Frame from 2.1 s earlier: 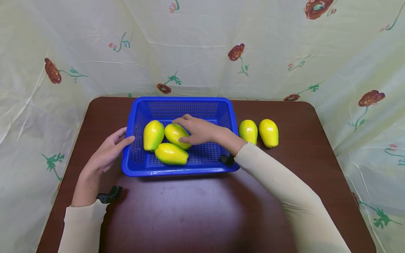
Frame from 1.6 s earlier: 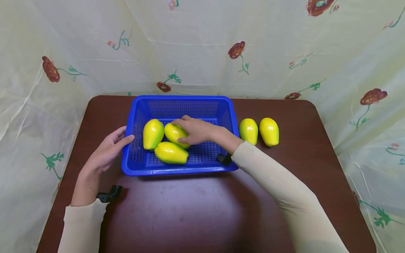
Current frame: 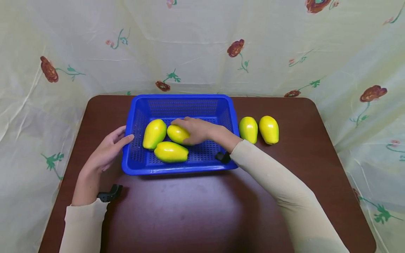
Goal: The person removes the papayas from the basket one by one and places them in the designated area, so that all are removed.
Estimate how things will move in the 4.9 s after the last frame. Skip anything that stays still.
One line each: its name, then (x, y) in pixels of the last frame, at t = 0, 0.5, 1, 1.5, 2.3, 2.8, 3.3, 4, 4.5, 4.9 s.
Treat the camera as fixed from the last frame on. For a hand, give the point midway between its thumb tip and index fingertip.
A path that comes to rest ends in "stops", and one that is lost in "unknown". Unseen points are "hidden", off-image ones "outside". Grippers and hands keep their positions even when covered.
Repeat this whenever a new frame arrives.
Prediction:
yellow-green papaya: (180, 134) (182, 132) (188, 132) (197, 129) (212, 129) (217, 132) (234, 129) (253, 138) (253, 149) (252, 154)
right hand: (175, 133) (177, 131) (182, 131) (192, 129) (210, 128) (219, 131) (237, 129) (258, 137) (256, 147) (254, 153)

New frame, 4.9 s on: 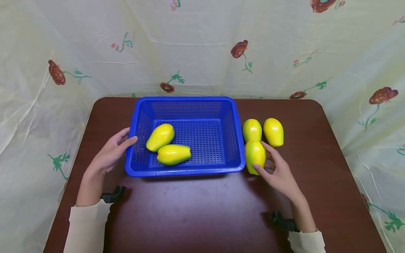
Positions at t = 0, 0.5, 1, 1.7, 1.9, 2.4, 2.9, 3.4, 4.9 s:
right hand: (258, 156) (261, 158) (262, 160) (262, 158) (262, 157) (262, 158) (260, 159) (263, 157) (261, 145)

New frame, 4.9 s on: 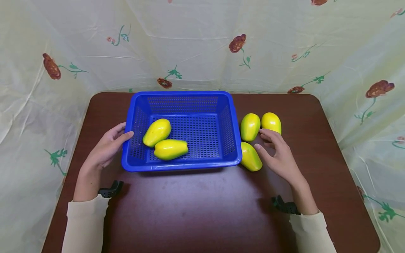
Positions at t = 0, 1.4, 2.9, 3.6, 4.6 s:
right hand: (258, 140) (214, 131) (175, 135) (165, 148) (166, 154)

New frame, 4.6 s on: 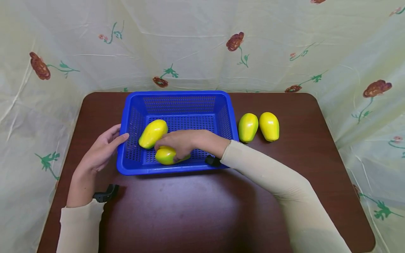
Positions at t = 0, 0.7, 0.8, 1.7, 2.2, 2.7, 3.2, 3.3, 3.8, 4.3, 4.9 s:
yellow-green papaya: (170, 154) (170, 152) (170, 151) (178, 145) (181, 144) (189, 141) (196, 137) (197, 136) (207, 133) (216, 132) (230, 132)
right hand: (163, 157) (164, 154) (165, 153) (173, 147) (176, 145) (184, 141) (191, 137) (193, 137) (205, 133) (216, 130) (230, 130)

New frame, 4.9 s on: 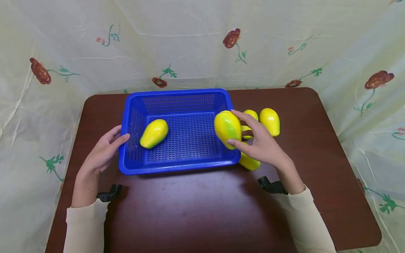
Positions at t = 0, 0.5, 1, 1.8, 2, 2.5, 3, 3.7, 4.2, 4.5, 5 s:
yellow-green papaya: (228, 129) (239, 130) (252, 132) (270, 145) (270, 146) (268, 150) (267, 150) (266, 148) stops
right hand: (229, 128) (241, 128) (256, 131) (274, 143) (274, 145) (272, 148) (271, 147) (271, 145) (271, 148) (274, 147) (275, 142)

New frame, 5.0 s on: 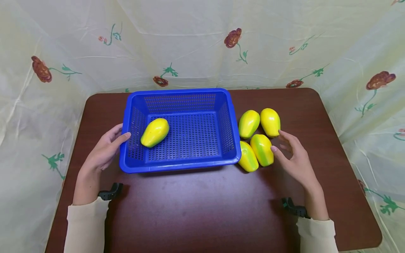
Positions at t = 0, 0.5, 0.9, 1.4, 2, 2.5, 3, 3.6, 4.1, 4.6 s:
yellow-green papaya: (155, 132) (155, 132) (155, 132) (155, 132) (155, 132) (154, 134) (153, 137) (156, 136) (161, 136) (166, 130)
right hand: (275, 142) (270, 138) (250, 128) (203, 129) (169, 132) (151, 137) (149, 140) (151, 135) (153, 137) (160, 130)

